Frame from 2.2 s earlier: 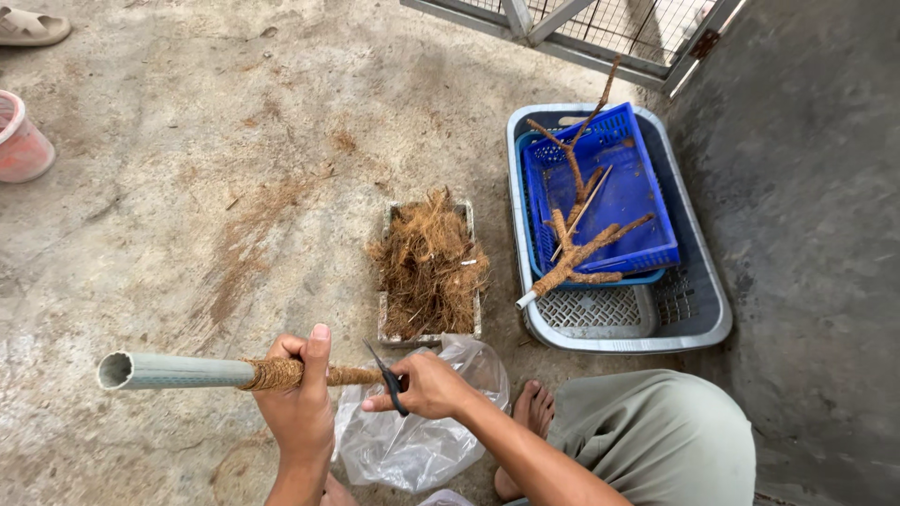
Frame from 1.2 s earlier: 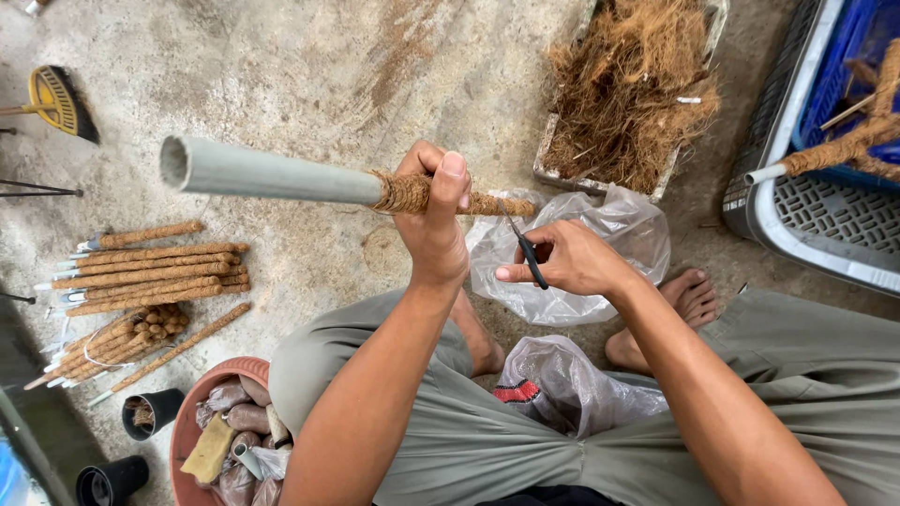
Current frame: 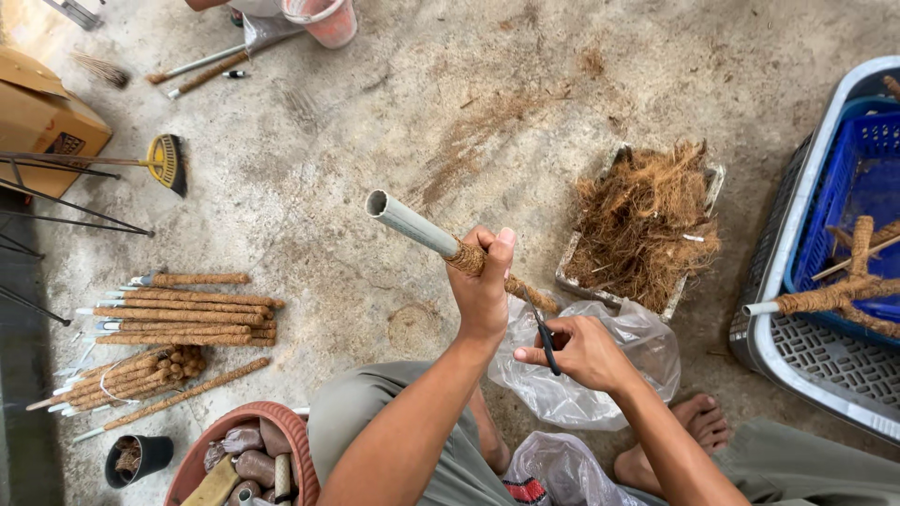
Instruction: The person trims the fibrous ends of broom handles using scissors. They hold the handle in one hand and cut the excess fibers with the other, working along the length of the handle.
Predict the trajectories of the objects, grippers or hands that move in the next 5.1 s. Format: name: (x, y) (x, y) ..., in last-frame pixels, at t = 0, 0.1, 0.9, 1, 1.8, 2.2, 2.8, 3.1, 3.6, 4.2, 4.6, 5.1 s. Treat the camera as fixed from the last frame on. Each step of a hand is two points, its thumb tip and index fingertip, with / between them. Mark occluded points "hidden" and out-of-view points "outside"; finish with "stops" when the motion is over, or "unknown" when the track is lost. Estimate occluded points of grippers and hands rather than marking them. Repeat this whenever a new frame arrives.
gray pipe wrapped in coconut fiber: (463, 256) (465, 255) (480, 255) (488, 260) (498, 264) (489, 267) (438, 273) (438, 277) (439, 275) stops
black-handled scissors: (544, 337) (546, 334) (549, 329) (550, 328) (552, 328) (562, 330) (545, 341) (542, 340) (544, 335) (533, 339) (537, 351) (537, 338)
left hand: (507, 237)/(495, 265) (507, 235)/(496, 264) (523, 238)/(509, 268) (530, 242)/(514, 272) (543, 250)/(526, 279) (533, 252)/(518, 281) (501, 255)/(496, 282) (504, 258)/(495, 287) (509, 259)/(502, 286) stops
right hand: (516, 358)/(557, 360) (517, 357)/(556, 361) (520, 350)/(557, 358) (522, 348)/(555, 356) (522, 347)/(555, 353) (532, 341)/(554, 351) (517, 367)/(567, 370) (516, 371)/(569, 372) (519, 358)/(556, 369) (505, 371)/(542, 356) (506, 365)/(523, 350) (506, 356)/(554, 371)

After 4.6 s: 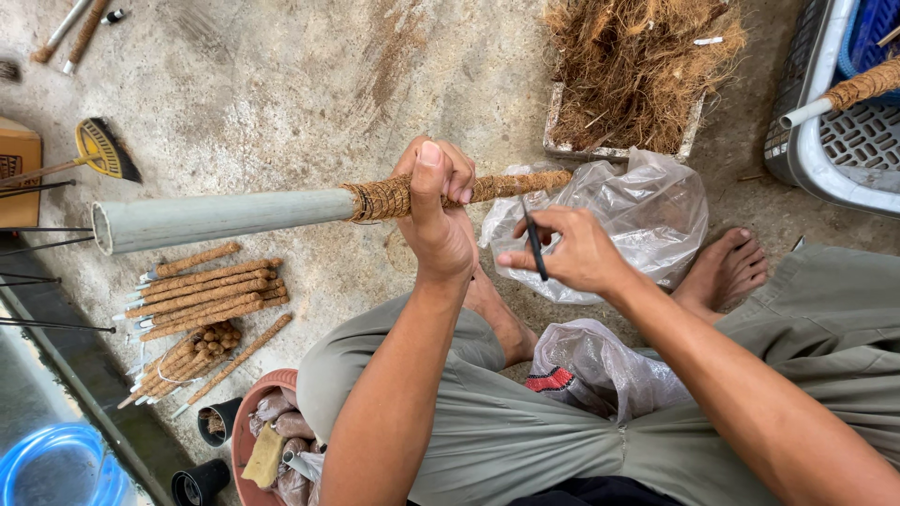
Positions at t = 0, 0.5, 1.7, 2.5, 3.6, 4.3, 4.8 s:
gray pipe wrapped in coconut fiber: (354, 202) (353, 202) (369, 220) (389, 226) (382, 248) (387, 239) (394, 237)
left hand: (428, 149)/(441, 185) (434, 155)/(442, 185) (434, 190)/(445, 207) (462, 217)/(469, 212) (433, 210)/(445, 224) (437, 197)/(447, 217) (446, 198)/(456, 218)
right hand: (497, 265)/(519, 239) (493, 257)/(554, 253) (522, 272)/(566, 261) (512, 269)/(561, 267) (512, 281)/(575, 273) (505, 288)/(572, 267) (519, 296)/(577, 275)

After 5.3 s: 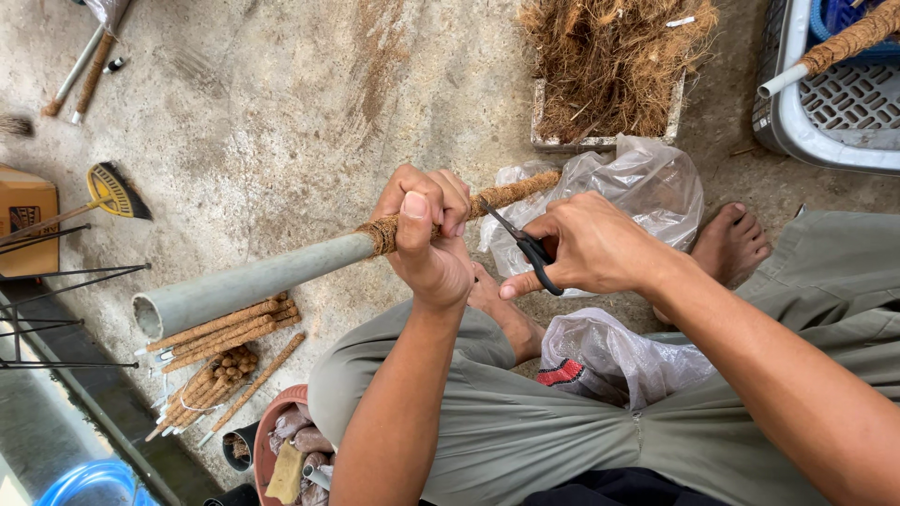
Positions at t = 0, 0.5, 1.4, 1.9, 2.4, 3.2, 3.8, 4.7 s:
gray pipe wrapped in coconut fiber: (371, 240) (371, 245) (387, 249) (360, 186) (353, 179) (358, 184) (367, 186) (389, 189)
black-handled scissors: (523, 243) (512, 243) (529, 226) (516, 229) (518, 216) (503, 223) (521, 215) (533, 218)
left hand: (418, 198)/(433, 217) (417, 202)/(432, 220) (439, 222)/(448, 222) (386, 200)/(426, 151) (381, 187)/(418, 133) (393, 193)/(418, 122) (401, 192)/(438, 129) (423, 196)/(459, 149)
right hand: (506, 299)/(572, 261) (491, 293)/(560, 261) (511, 269)/(561, 257) (487, 278)/(550, 249) (485, 259)/(532, 240) (478, 258)/(513, 253) (488, 256)/(540, 241) (506, 265)/(580, 246)

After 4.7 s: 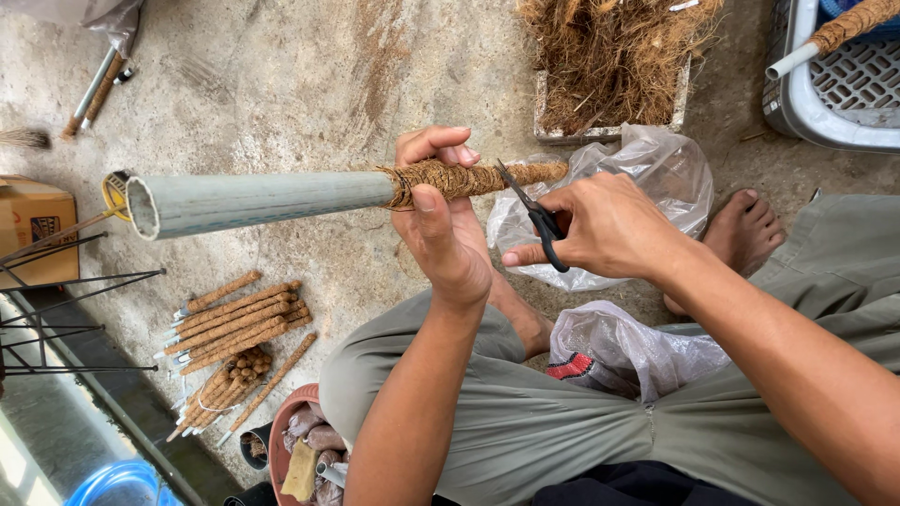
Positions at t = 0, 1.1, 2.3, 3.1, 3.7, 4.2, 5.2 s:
gray pipe wrapped in coconut fiber: (387, 188) (384, 202) (367, 160) (416, 162) (426, 170) stops
left hand: (419, 194)/(457, 147) (424, 204)/(461, 180) (382, 188)/(403, 115) (454, 180)/(420, 155) (462, 186)/(425, 160) stops
right hand: (510, 264)/(585, 243) (524, 269)/(583, 256) (509, 256)/(561, 248) (490, 280)/(557, 238) (503, 285)/(569, 248) (500, 290)/(576, 247) (494, 288)/(579, 272)

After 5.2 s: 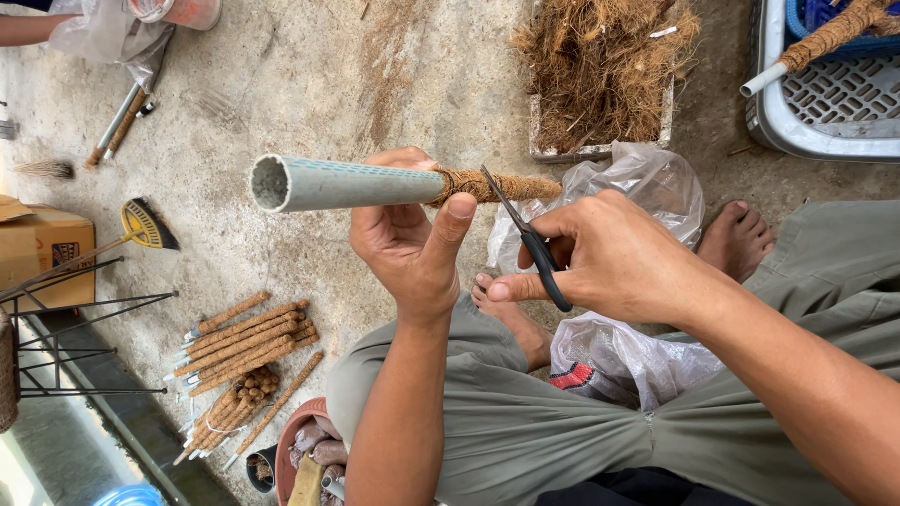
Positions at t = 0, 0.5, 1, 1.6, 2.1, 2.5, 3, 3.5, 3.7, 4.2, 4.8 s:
gray pipe wrapped in coconut fiber: (430, 186) (431, 185) (433, 185) (427, 182) (460, 176) (461, 182) (453, 189) (461, 189) (466, 188) (480, 187) (473, 175)
black-handled scissors: (530, 239) (536, 234) (531, 237) (533, 231) (539, 240) (544, 245) (531, 245) (537, 248) (544, 244) (558, 233) (566, 235)
left hand: (465, 202)/(429, 178) (465, 199)/(429, 177) (468, 200)/(431, 175) (463, 199)/(427, 176) (492, 188)/(449, 182) (500, 193)/(448, 187) (491, 196)/(428, 168) (460, 213)/(427, 170) (461, 210)/(432, 174) (491, 201)/(446, 180) (482, 188)/(440, 177)
right hand: (493, 298)/(575, 283) (500, 285)/(559, 285) (494, 299)/(591, 272) (497, 289)/(563, 278) (501, 295)/(538, 268) (506, 300)/(536, 260) (502, 297)/(547, 265) (504, 320)/(532, 264) (523, 326)/(543, 265) (531, 322)/(557, 248) (534, 318)/(558, 260)

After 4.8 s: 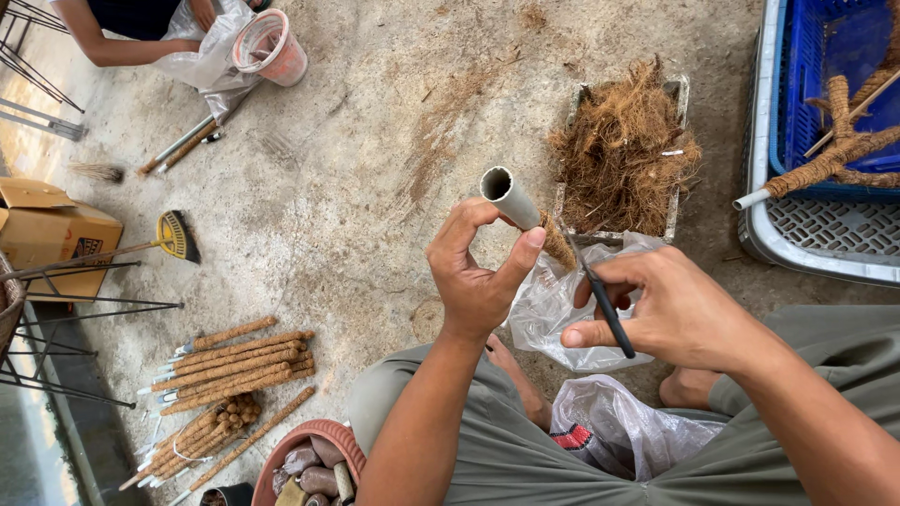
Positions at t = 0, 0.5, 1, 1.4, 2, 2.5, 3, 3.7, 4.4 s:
left hand: (539, 233)/(508, 218) (540, 236)/(511, 223) (541, 237)/(514, 224) (537, 238)/(511, 222) (534, 242)/(515, 226) (530, 243)/(522, 224) (531, 245)/(520, 223) (537, 247)/(529, 229) (519, 243)/(520, 224)
right hand: (562, 348)/(584, 311) (548, 316)/(609, 319) (546, 333)/(581, 308) (554, 336)/(581, 313) (550, 333)/(577, 322) (550, 327)/(577, 309) (550, 329)/(599, 323) (549, 341)/(611, 339) (545, 336)/(592, 336)

